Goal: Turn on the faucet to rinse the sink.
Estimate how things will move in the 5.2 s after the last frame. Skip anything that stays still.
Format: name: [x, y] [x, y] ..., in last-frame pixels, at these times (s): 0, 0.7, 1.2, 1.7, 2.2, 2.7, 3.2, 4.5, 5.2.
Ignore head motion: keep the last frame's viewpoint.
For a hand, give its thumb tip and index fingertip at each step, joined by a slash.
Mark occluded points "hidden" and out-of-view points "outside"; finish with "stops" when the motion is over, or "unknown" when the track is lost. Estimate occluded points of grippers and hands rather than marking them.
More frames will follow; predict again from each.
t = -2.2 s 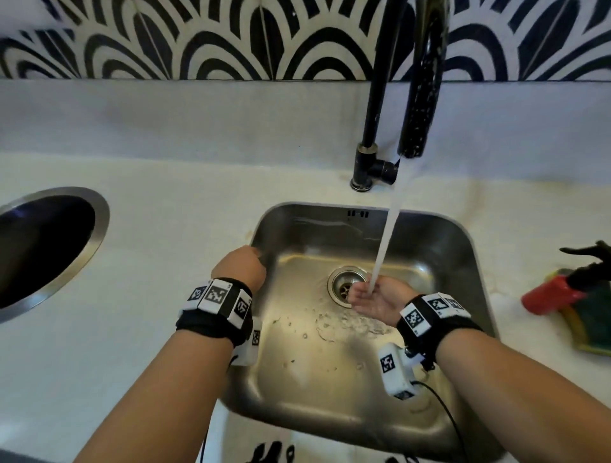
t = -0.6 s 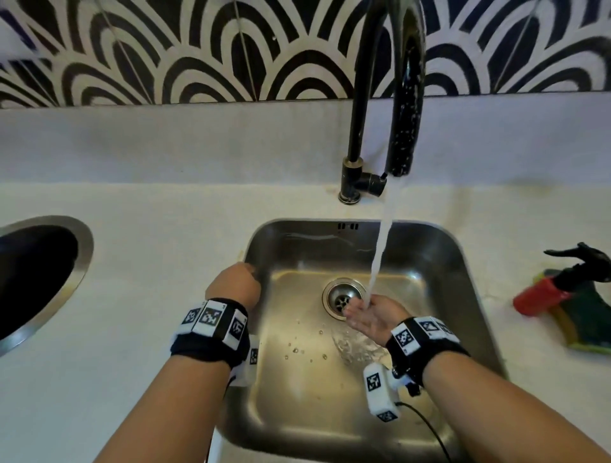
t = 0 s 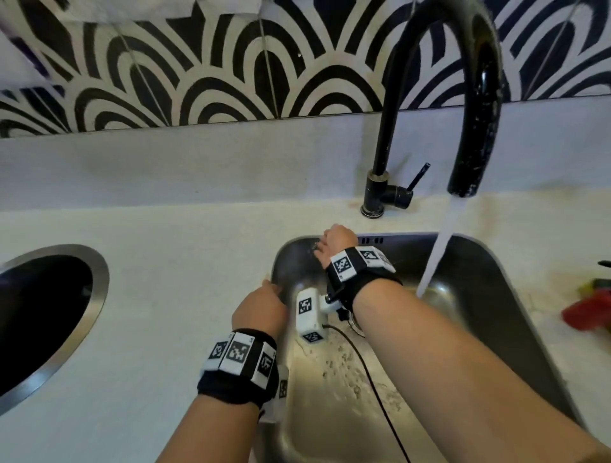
left hand: [276, 289]/[273, 288] [276, 295]/[278, 282] [274, 294]/[277, 274] [278, 287]/[278, 281] [276, 292]/[281, 280] [275, 301]/[277, 280] [275, 295]/[273, 287] [264, 316]/[264, 300] [263, 319]/[263, 299]
right hand: [332, 233]/[326, 237] [408, 314]/[386, 315] [412, 313]/[390, 315] [342, 238]/[334, 241] [382, 303]/[363, 306] [405, 309]/[385, 312] [311, 235]/[295, 238] [362, 312]/[348, 324] [372, 312]/[352, 327]

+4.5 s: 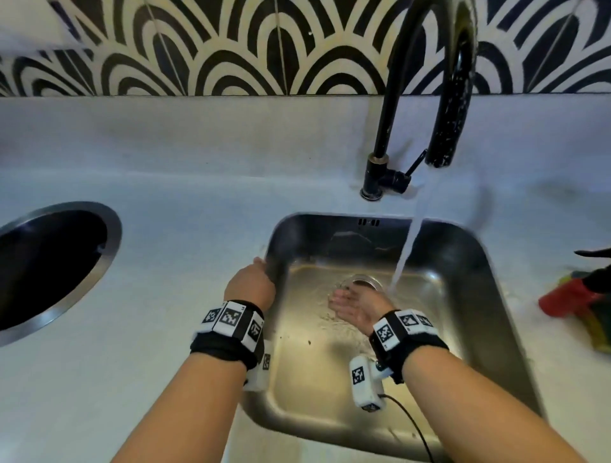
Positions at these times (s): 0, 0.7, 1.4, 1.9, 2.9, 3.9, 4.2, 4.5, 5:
left hand: [258, 277]/[260, 265] [257, 280]/[259, 264] [255, 282]/[258, 264] [257, 279]/[257, 266] [259, 279]/[259, 268] [268, 249]/[268, 251] [269, 257]/[269, 250] [270, 263]/[270, 250] [266, 264]/[269, 249]
right hand: [350, 285]/[335, 294] [359, 286]/[339, 298] [387, 285]/[372, 290] [300, 326]/[300, 336] [386, 286]/[368, 292] [354, 245]/[348, 250] [385, 292]/[364, 290] [394, 288]/[377, 286] [379, 238]/[359, 245]

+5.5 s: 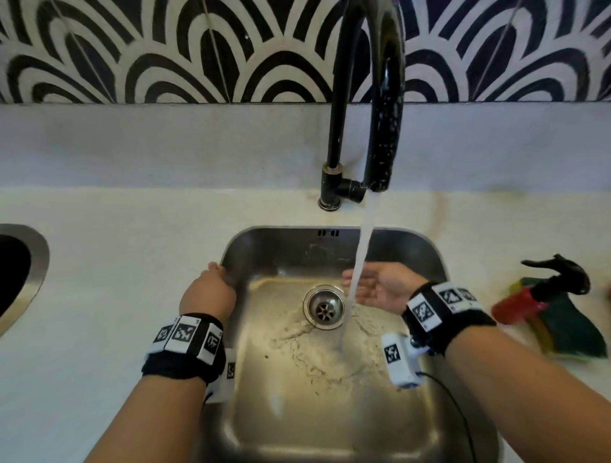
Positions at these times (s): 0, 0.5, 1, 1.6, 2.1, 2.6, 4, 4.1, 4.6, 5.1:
left hand: [218, 284]/[219, 272] [225, 295]/[221, 275] [219, 303]/[211, 290] [218, 301]/[210, 286] [218, 301]/[209, 282] [220, 301]/[209, 284] [445, 328]/[458, 348] [459, 334]/[466, 355] [343, 298]/[362, 306] [453, 296]/[469, 319]
right hand: [359, 263]/[345, 277] [362, 285]/[345, 295] [337, 316]/[338, 342] [361, 290]/[349, 311] [333, 312]/[333, 343] [355, 339]/[351, 357] [463, 304]/[450, 309] [467, 305]/[454, 309] [455, 295]/[444, 300] [481, 284]/[468, 280]

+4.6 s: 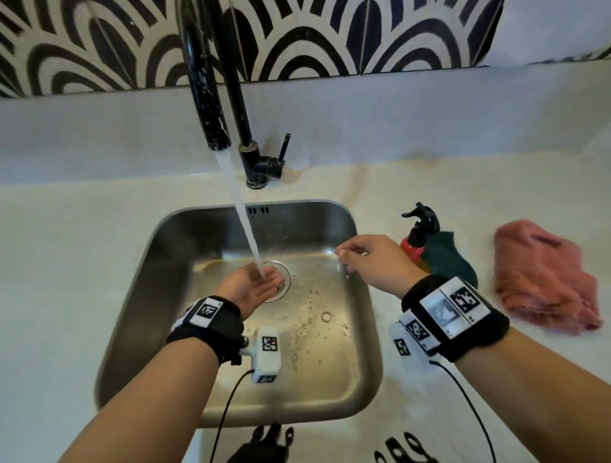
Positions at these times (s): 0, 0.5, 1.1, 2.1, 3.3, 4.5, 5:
left hand: [259, 265]/[277, 271] [351, 253]/[362, 270] [262, 268]/[280, 269] [270, 265]/[276, 263] [170, 287]/[176, 281] [240, 203]/[247, 209] [211, 252]/[223, 251]
right hand: [340, 248]/[333, 254] [363, 237]/[354, 235] [358, 265]/[359, 263] [344, 262]/[340, 259] [262, 189]/[263, 207] [322, 261]/[312, 268] [273, 261]/[264, 268]

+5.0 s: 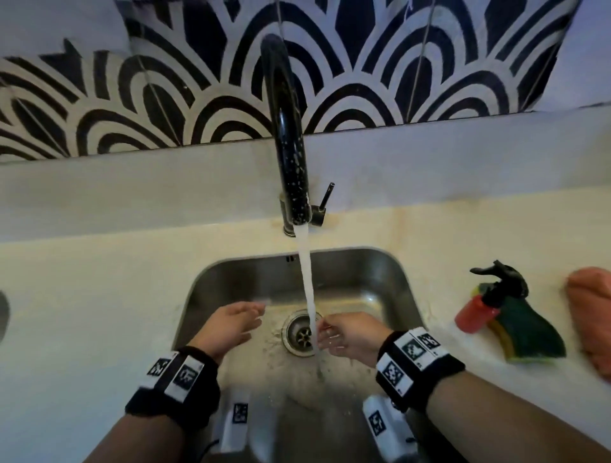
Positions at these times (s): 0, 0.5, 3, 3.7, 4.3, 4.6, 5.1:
left hand: [255, 311]/[268, 309] [251, 360]/[263, 354] unknown
right hand: [325, 320]/[316, 329] [336, 289]/[325, 301] unknown

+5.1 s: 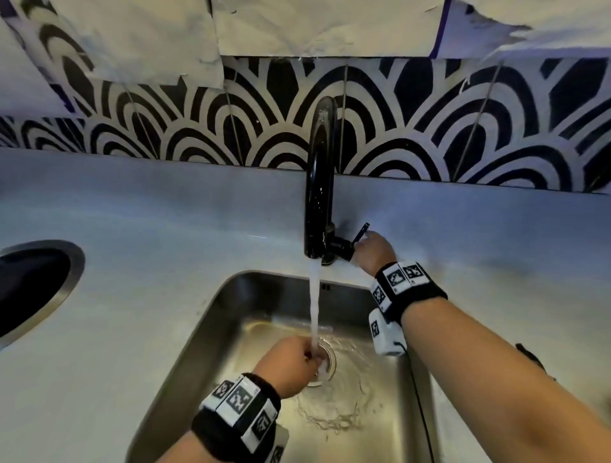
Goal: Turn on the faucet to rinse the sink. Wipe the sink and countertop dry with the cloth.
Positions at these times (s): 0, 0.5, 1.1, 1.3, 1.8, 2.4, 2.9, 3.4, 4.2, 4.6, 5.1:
left hand: [320, 352]/[328, 350] [320, 347]/[327, 350] [291, 353]/[297, 343] [268, 333]/[274, 323] [286, 386]/[293, 367] [289, 407]/[300, 381] [377, 453]/[389, 426] outside outside outside outside
right hand: [358, 243]/[357, 244] [361, 224]/[352, 229] [350, 242]/[351, 231] [320, 314]/[320, 304] [319, 391]/[317, 381] [326, 407]/[325, 395] [416, 461]/[413, 438] outside outside outside outside

